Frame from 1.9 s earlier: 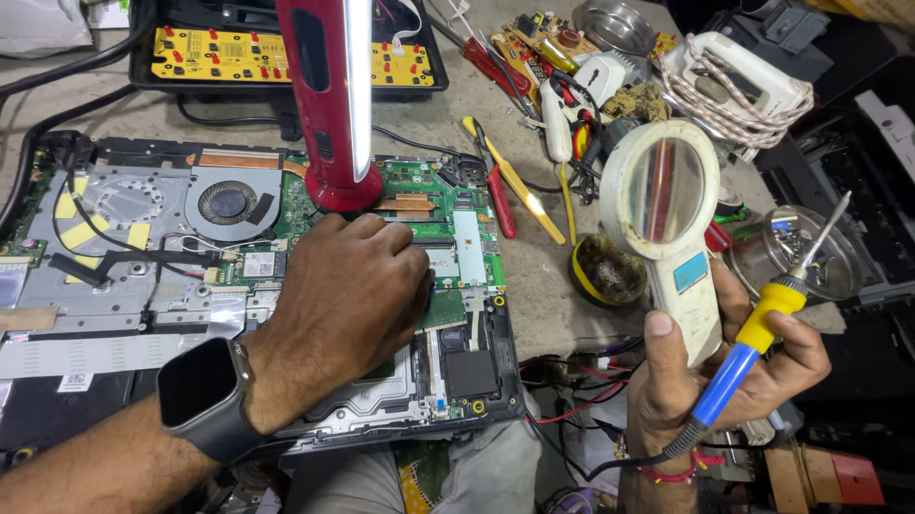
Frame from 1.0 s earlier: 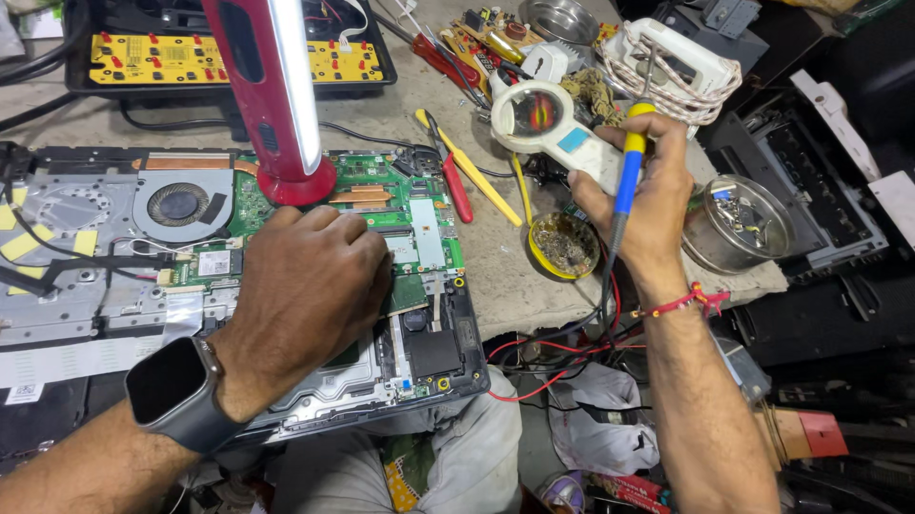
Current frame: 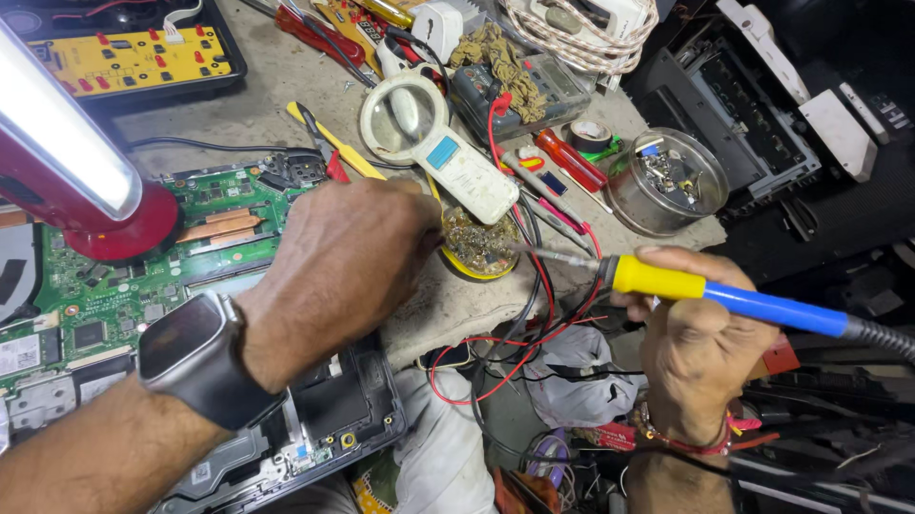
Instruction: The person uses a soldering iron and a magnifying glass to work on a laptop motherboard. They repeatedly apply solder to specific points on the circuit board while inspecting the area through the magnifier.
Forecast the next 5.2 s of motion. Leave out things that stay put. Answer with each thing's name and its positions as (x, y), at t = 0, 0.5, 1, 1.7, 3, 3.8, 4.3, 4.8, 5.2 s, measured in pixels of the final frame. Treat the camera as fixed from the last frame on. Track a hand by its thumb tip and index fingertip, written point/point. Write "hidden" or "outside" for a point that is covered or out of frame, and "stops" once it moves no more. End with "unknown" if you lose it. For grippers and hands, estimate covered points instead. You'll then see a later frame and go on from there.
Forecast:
blue and yellow soldering iron: (701, 288) (606, 277) (584, 265) (641, 288) (663, 332) (484, 195) (478, 125) (490, 177) (514, 143)
left hand: (415, 244)/(423, 236) (426, 234)/(420, 231) (422, 233)/(410, 231) (420, 230)/(410, 226) (255, 375)/(236, 368) (142, 372)/(140, 371) (205, 336)/(184, 330) (216, 334)/(208, 323) (221, 321)/(223, 318)
right hand: (695, 278)/(657, 250) (576, 266)/(575, 248) (551, 252)/(552, 233) (612, 269)/(611, 254) (633, 303)/(656, 276) (444, 187)/(456, 142) (447, 118)/(455, 97) (450, 227)/(473, 172) (466, 154)/(504, 124)

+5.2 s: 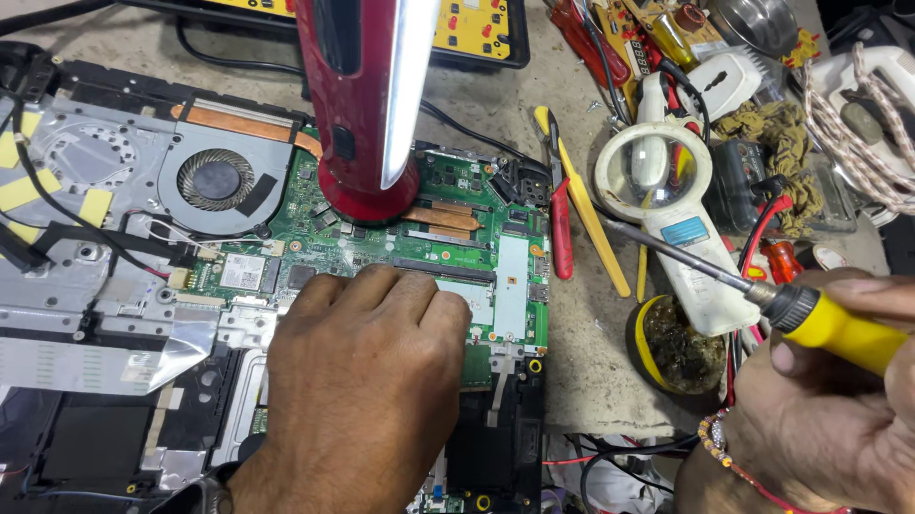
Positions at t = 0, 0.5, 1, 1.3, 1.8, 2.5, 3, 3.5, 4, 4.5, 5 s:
blue and yellow soldering iron: (875, 346) (787, 227) (752, 217) (853, 377) (837, 394) (836, 396) (817, 380) (807, 377) (791, 377) (786, 383) (862, 307)
white magnifying glass: (673, 210) (673, 210) (694, 197) (660, 334) (597, 408) (584, 403) (579, 399) (576, 394) (569, 390) (566, 391) (716, 228)
left hand: (432, 341)/(435, 340) (439, 341)/(437, 339) (443, 334)/(439, 334) (449, 334)/(439, 332) (472, 354)/(440, 323) (474, 342)/(452, 310) (471, 338)/(445, 318) (474, 339)/(446, 314) (474, 345)/(448, 311) (477, 351)/(449, 309) (450, 338)/(443, 333)
right hand: (811, 332)/(844, 297) (707, 220)/(764, 172) (662, 238)/(757, 172) (665, 365)/(751, 276) (710, 370)/(659, 342) (706, 374)/(648, 352) (693, 365)/(633, 345) (680, 363)/(622, 347) (672, 359)/(621, 349) (683, 369)/(638, 354) (727, 253)/(750, 236)

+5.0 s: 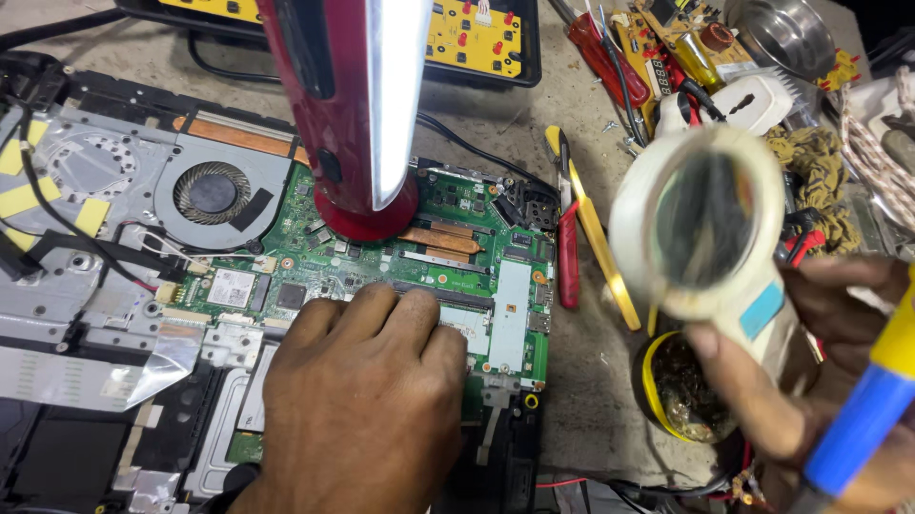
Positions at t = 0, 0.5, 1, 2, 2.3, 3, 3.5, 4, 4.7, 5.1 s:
blue and yellow soldering iron: (889, 368) (744, 273) outside (693, 236) (685, 238) (654, 241) (642, 244) (629, 247) stops
white magnifying glass: (729, 271) (675, 261) (584, 225) stops
left hand: (440, 372)/(434, 366) (439, 400)/(443, 374) (439, 397)/(443, 374) (442, 403)/(440, 379) (445, 403)/(440, 378) (438, 396)/(443, 373) (438, 398)/(442, 373) (441, 399)/(442, 376) (441, 390)/(442, 373) (441, 390)/(442, 373)
right hand: (741, 298)/(768, 279) (653, 282)/(755, 225) outside (686, 220)/(644, 233) (678, 227)/(639, 238) (641, 236)/(615, 244) (619, 241)/(601, 246) (603, 246)/(591, 248) (597, 246)/(586, 250) (593, 245)/(584, 251)

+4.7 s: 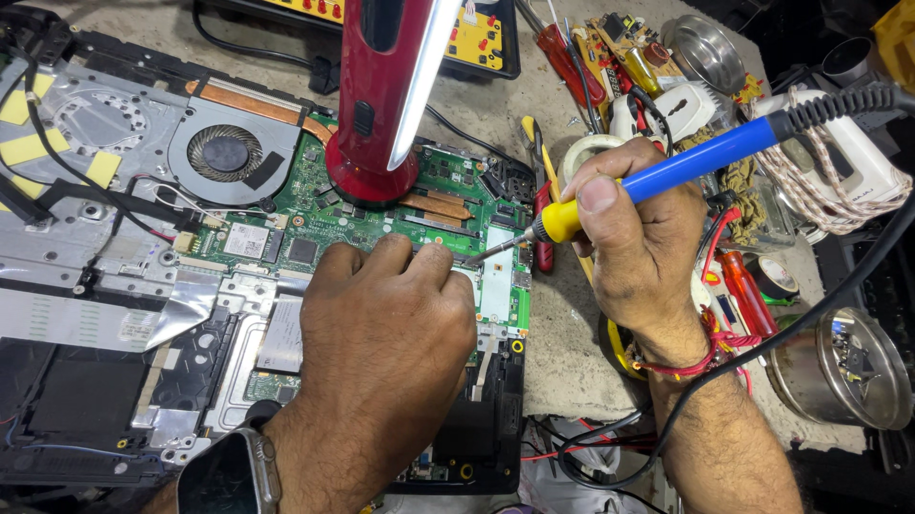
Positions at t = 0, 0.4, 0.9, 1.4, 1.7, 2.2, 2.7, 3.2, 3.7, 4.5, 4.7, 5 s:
blue and yellow soldering iron: (615, 193) (614, 192) (608, 191) (631, 195) (644, 196) (618, 210) (613, 208) (613, 207) (613, 206) (627, 204) stops
right hand: (598, 186)/(577, 203) (594, 186)/(576, 204) (575, 183)/(573, 200) (610, 184)/(594, 202) (627, 184)/(607, 202) (591, 201)/(582, 209) (583, 202)/(577, 214) (588, 201)/(580, 208) (587, 199)/(579, 208) (601, 195)/(588, 205) stops

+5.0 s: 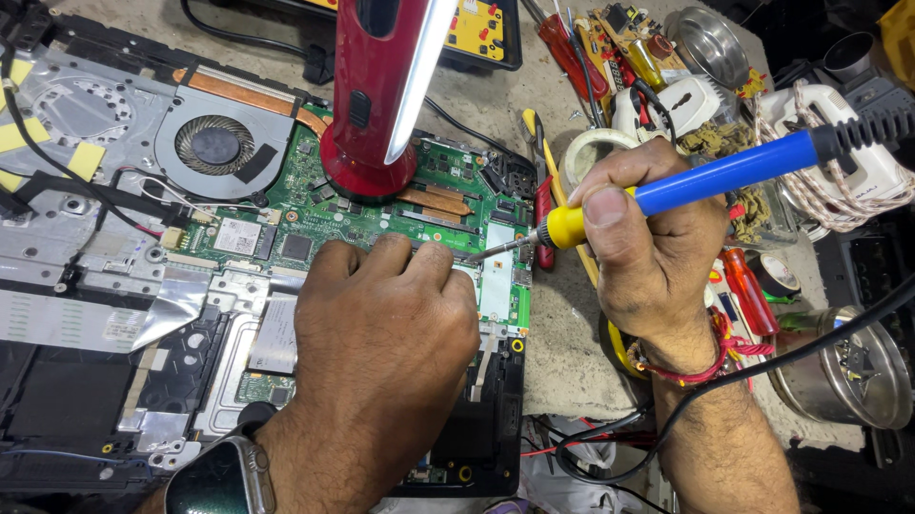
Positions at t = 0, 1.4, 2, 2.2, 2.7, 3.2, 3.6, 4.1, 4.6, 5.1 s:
blue and yellow soldering iron: (629, 201) (627, 203) (620, 204) (618, 205) (600, 217) (596, 227) (597, 258) (608, 256) (726, 243) (661, 250)
right hand: (604, 195)/(590, 204) (598, 197)/(590, 206) (589, 199)/(585, 208) (582, 197)/(583, 208) (555, 204)/(564, 221) (548, 220)/(556, 227) (544, 247)/(561, 249) (566, 244)/(573, 246) (696, 230)/(681, 226) (625, 238)/(627, 230)

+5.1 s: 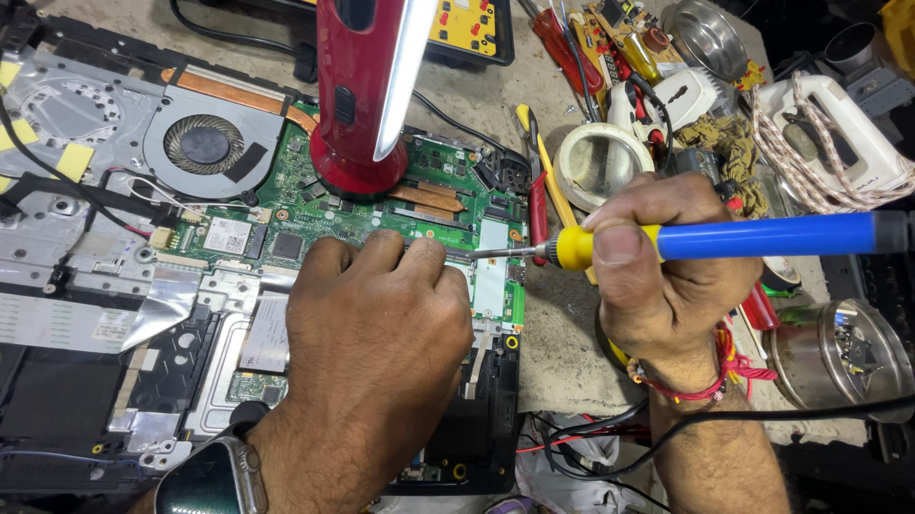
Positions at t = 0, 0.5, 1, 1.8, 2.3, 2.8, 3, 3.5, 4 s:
blue and yellow soldering iron: (655, 243) (622, 242) (617, 242) (627, 240) (624, 241) (622, 242) (613, 272) (607, 279) (603, 278)
right hand: (618, 231)/(621, 223) (578, 227)/(584, 232) (570, 226)/(579, 230) (587, 226)/(593, 227) (580, 224)/(584, 233) (578, 230)/(584, 230) (564, 256)/(573, 241) (556, 264)/(562, 247) (554, 265)/(562, 251)

